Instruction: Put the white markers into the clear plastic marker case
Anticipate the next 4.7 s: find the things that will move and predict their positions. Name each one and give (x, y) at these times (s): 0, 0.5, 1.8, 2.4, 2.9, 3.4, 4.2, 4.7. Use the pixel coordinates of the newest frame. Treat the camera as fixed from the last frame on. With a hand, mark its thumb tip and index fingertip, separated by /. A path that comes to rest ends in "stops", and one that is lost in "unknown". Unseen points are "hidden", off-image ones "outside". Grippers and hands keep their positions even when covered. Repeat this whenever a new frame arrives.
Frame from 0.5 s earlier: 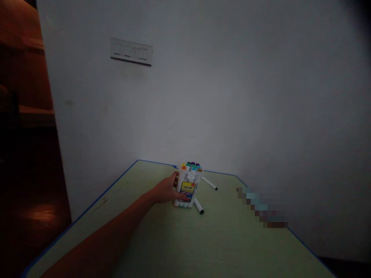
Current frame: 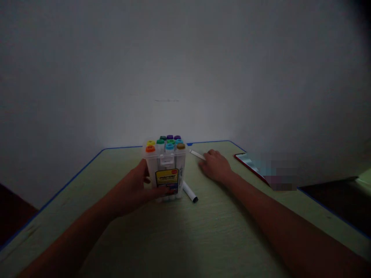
thin white marker: (200, 156) (206, 141) (236, 104) (236, 102) (235, 103) (232, 104) (227, 89) hidden
left hand: (168, 190)/(164, 166) (168, 188)/(163, 174) (169, 186)/(163, 173) (170, 186)/(165, 174) (167, 186)/(162, 172) (170, 185)/(165, 174) (168, 190)/(162, 171) (167, 192)/(162, 168)
right hand: (201, 158)/(207, 157) (211, 147)/(212, 152) (224, 129)/(221, 135) (224, 129)/(221, 135) (224, 129)/(221, 136) (222, 131)/(219, 135) (227, 125)/(219, 131) (239, 116)/(233, 124)

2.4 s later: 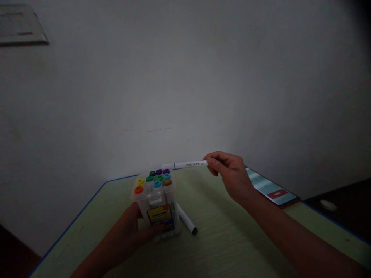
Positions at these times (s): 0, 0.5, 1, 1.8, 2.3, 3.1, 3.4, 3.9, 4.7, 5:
clear plastic marker case: (157, 205) (157, 205) (157, 205) (160, 206) (161, 208) (158, 215) (158, 213) (160, 204) (161, 207) (162, 208)
thin white marker: (187, 164) (187, 165) (186, 165) (175, 160) (173, 155) hidden hidden hidden hidden hidden
left hand: (165, 223)/(162, 207) (163, 223)/(159, 205) (165, 223)/(162, 208) (163, 228)/(158, 204) (162, 231)/(158, 201) (161, 239)/(156, 197) (162, 232)/(157, 197) (164, 222)/(159, 201) unknown
right hand: (207, 160)/(206, 165) (207, 160)/(206, 165) (205, 161)/(204, 164) (209, 156)/(205, 161) (215, 149)/(215, 153) (142, 184)/(141, 192) (146, 187)/(145, 194) (184, 186)/(181, 190) (186, 191)/(182, 194) (187, 194)/(183, 198)

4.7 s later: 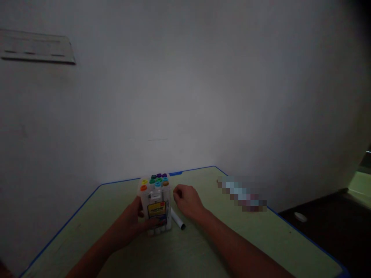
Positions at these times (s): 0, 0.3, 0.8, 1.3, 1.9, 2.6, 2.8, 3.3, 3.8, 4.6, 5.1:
clear plastic marker case: (157, 205) (157, 206) (157, 206) (156, 201) (157, 203) (158, 203) (158, 205) (156, 210) (158, 209) (155, 206) (149, 212)
thick white marker with black ends: (177, 219) (177, 219) (177, 219) (177, 219) (175, 179) (186, 167) (177, 144) (149, 167) (145, 186) (143, 181) hidden
right hand: (177, 193)/(174, 196) (178, 196)/(174, 200) (179, 197)/(175, 200) (173, 208)/(172, 205) (179, 191)/(178, 188) (183, 172)/(185, 174) (171, 149)/(181, 147) (148, 167)/(149, 146) (145, 177)/(141, 177) (161, 213)/(157, 194) (150, 226)/(149, 204)

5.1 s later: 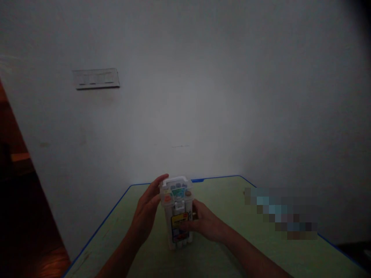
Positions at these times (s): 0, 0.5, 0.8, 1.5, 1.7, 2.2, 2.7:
clear plastic marker case: (178, 213) (179, 208) (178, 207) (178, 211) (177, 206) (174, 196) (164, 167)
left hand: (159, 192)/(163, 175) (176, 206)/(165, 180) (178, 209)/(166, 180) (175, 202)/(168, 180) (178, 196)/(168, 181) (179, 204)/(171, 189) (168, 175)/(164, 173)
right hand: (179, 226)/(176, 206) (179, 224)/(178, 205) (178, 224)/(177, 205) (179, 223)/(179, 203) (179, 224)/(179, 204) (185, 218)/(185, 194) (188, 219)/(185, 199)

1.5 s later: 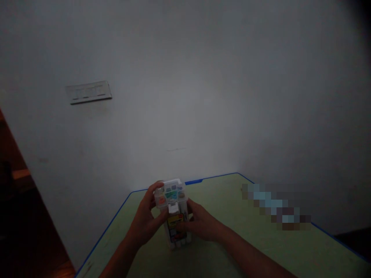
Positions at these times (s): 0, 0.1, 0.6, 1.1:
clear plastic marker case: (174, 214) (173, 209) (172, 200) (162, 172)
left hand: (170, 206)/(163, 185) (172, 199)/(163, 185) (176, 207)/(168, 193) (166, 180)/(163, 177)
right hand: (176, 226)/(176, 206) (177, 226)/(176, 207) (183, 220)/(182, 196) (186, 222)/(183, 202)

